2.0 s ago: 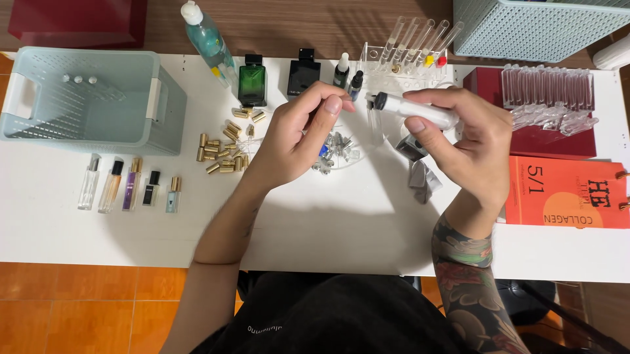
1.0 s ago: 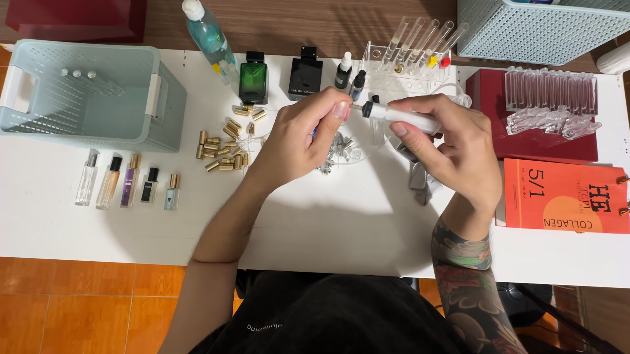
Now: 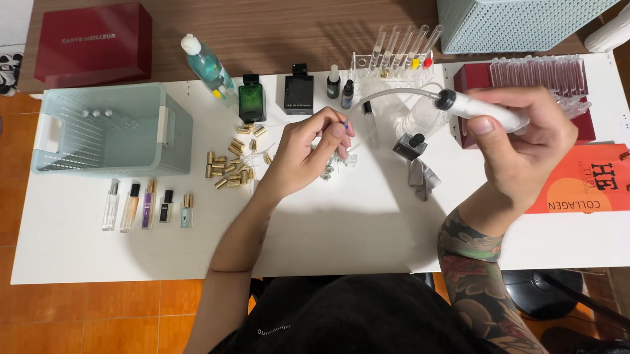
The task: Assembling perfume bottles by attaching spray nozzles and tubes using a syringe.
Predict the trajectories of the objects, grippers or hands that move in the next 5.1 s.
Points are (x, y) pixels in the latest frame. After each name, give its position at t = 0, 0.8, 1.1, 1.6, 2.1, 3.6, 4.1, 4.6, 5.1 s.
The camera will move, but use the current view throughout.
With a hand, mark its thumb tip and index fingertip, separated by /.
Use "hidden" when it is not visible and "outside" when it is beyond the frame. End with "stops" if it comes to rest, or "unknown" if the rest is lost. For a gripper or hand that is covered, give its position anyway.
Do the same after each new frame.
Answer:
clear plastic syringe with white plunger: (479, 110) (491, 114) (432, 136) (365, 145) (358, 149) (337, 146) (401, 155) (443, 89) (429, 98)
clear flexible tube with blue connector: (348, 127) (360, 119) (339, 118) (289, 118) (294, 108) (285, 98) (316, 137) (343, 166) (350, 173)
left hand: (343, 127)/(344, 137) (343, 136)/(337, 108) (382, 152)/(402, 119) (340, 129)/(370, 140) (333, 121)/(358, 144) (298, 104)/(329, 118) (338, 137)/(375, 124) (357, 130)/(363, 124) (363, 139)/(372, 141)
right hand: (476, 112)/(484, 102) (491, 118)/(497, 104) (452, 147)/(451, 134) (382, 166)/(373, 170) (360, 176)/(362, 181) (357, 192)/(365, 196) (380, 175)/(377, 147) (477, 78)/(442, 90) (515, 80)/(446, 118)

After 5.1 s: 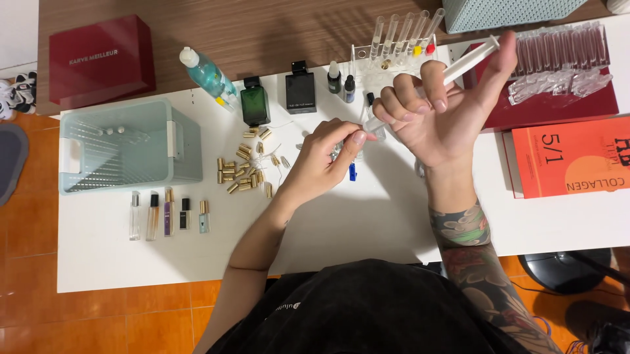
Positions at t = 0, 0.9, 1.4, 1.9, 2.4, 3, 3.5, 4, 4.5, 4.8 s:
clear plastic syringe with white plunger: (428, 86) (407, 87) (413, 96) (417, 105) (424, 106) (471, 106) (358, 142) (371, 141) stops
clear flexible tube with blue connector: (352, 172) (345, 167) (346, 171) (348, 175) (349, 178) (345, 183) (329, 147) (337, 135) (337, 141) (330, 146)
left hand: (362, 136)/(372, 137) (354, 129)/(363, 131) (355, 136)/(364, 145) (355, 141)/(364, 157) (353, 145)/(362, 166) (321, 136)/(335, 153) (222, 108)/(243, 111) (312, 129)/(314, 115) (326, 137)/(331, 133) (322, 141)/(321, 141)
right hand: (523, 54)/(448, 107) (467, 44)/(436, 96) (480, 54)/(442, 113) (491, 66)/(447, 121) (505, 67)/(454, 121) (600, 107)/(504, 128) (340, 167)/(329, 132) (344, 155)/(342, 137) (335, 154)/(339, 145) (329, 156)/(345, 144)

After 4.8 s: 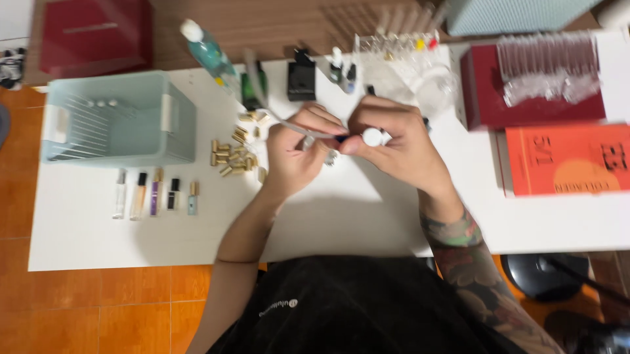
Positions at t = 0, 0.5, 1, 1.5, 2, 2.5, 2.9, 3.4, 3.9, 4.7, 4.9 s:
clear plastic syringe with white plunger: (380, 137) (501, 55) (493, 44) (511, 29) (514, 25) (516, 18) (530, 20) (500, 62) (471, 82) (459, 88) (455, 90)
clear flexible tube with blue connector: (341, 139) (328, 157) (334, 151) (350, 175) stops
small clear plastic adapter: hidden (355, 133) (355, 133) (355, 133) (355, 133) (360, 125) (376, 95) (395, 121) (398, 126) stops
left hand: (336, 131)/(335, 130) (306, 150)/(310, 140) (307, 147)/(294, 124) (382, 148)/(372, 112) (372, 136)/(366, 120) (372, 130)/(365, 119) (385, 106)/(371, 96) (401, 133)/(387, 120) (404, 136)/(387, 126) stops
right hand: (342, 145)/(357, 136) (615, 25)/(547, 68) (563, 5)/(529, 42) outside/(543, 23) outside/(547, 24) outside/(547, 22) outside (584, 17)/(527, 66) (536, 35)/(507, 83) (509, 41)/(495, 80) (500, 49)/(486, 60)

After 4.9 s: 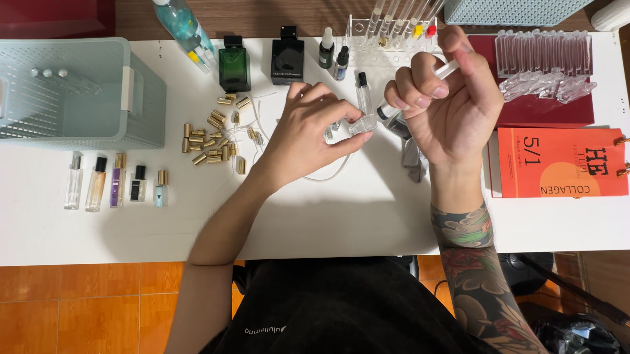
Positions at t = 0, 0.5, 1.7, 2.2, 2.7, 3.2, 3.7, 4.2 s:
clear plastic syringe with white plunger: (418, 90) (413, 95) (487, 62) (492, 66) (498, 69) (485, 98) (432, 104) (397, 108)
clear flexible tube with blue connector: (309, 178) (309, 178) (309, 178) (275, 161) (282, 170) (290, 190) (293, 176) (280, 167)
small clear plastic adapter: (363, 125) (364, 126) (342, 137) (334, 152) stops
left hand: (367, 138)/(352, 125) (368, 140)/(351, 126) (340, 145)/(343, 135) (243, 104)/(238, 96) (261, 119)/(258, 113) (296, 138)/(293, 130) (304, 112)/(308, 108) (308, 105)/(319, 118)
right hand: (465, 49)/(450, 61) (455, 57)/(449, 75) (523, 44)/(542, 31) unknown

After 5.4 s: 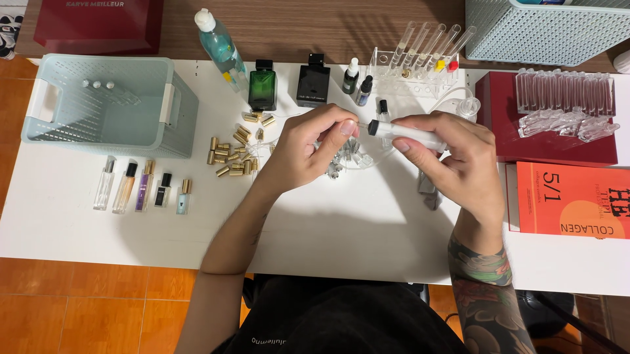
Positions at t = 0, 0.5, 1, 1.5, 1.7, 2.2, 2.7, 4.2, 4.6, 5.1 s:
clear plastic syringe with white plunger: (408, 135) (419, 135) (489, 114) (492, 100) (429, 107) (334, 120) (332, 132) (353, 121) (457, 114) (477, 92)
clear flexible tube with blue connector: (355, 127) (364, 128) (352, 112) (347, 90) (321, 75) (271, 104) (288, 95) (293, 91) (352, 110) (372, 182)
left hand: (350, 126)/(355, 129) (358, 132)/(364, 132) (353, 118)/(364, 128) (348, 122)/(340, 79) (360, 143)/(361, 111) (313, 114)/(346, 117) (306, 112)/(337, 128) (313, 88)/(351, 91) (368, 138)/(396, 122) (386, 136)/(386, 129)
right hand: (398, 143)/(404, 123) (407, 143)/(413, 124) (483, 114)/(486, 105) (490, 104)/(485, 98) (436, 122)/(430, 104) (356, 149)/(367, 144) (342, 167)/(350, 164) (363, 189)/(394, 163) (471, 124)/(451, 106) (523, 77)/(478, 86)

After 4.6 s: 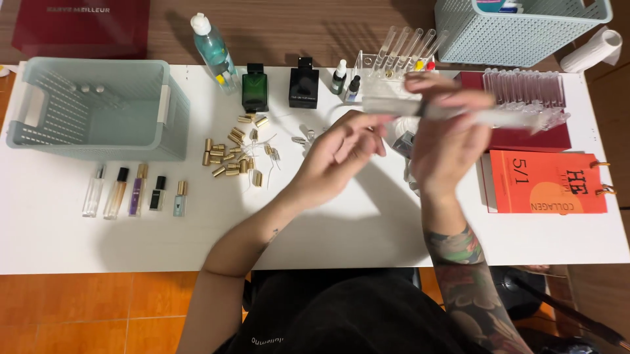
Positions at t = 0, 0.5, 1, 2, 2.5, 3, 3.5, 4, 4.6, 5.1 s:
clear plastic syringe with white plunger: (443, 112) (457, 94) (451, 102) (445, 105) (366, 139) (377, 137) (390, 129) (538, 86) (479, 90) (480, 91)
clear flexible tube with blue connector: (352, 111) (367, 181) (358, 181) (355, 192) (342, 148) (345, 121) (355, 133) (330, 168) (318, 166) (318, 166)
left hand: (365, 137)/(388, 123) (378, 137)/(378, 131) (378, 142)/(378, 140) (371, 138)/(377, 148) (262, 75)/(282, 81) (328, 109)/(340, 97) (356, 134)/(360, 124) (324, 153)/(327, 138) (300, 148)/(289, 121) (335, 159)/(331, 135)
right hand: (456, 120)/(437, 106) (494, 80)/(457, 89) (543, 86)/(465, 130) (543, 85)/(471, 117) (349, 164)/(347, 122) (353, 145)/(354, 124) (364, 137)/(377, 120) (605, 97)/(519, 108) (558, 71)/(512, 98) (540, 64)/(511, 95)

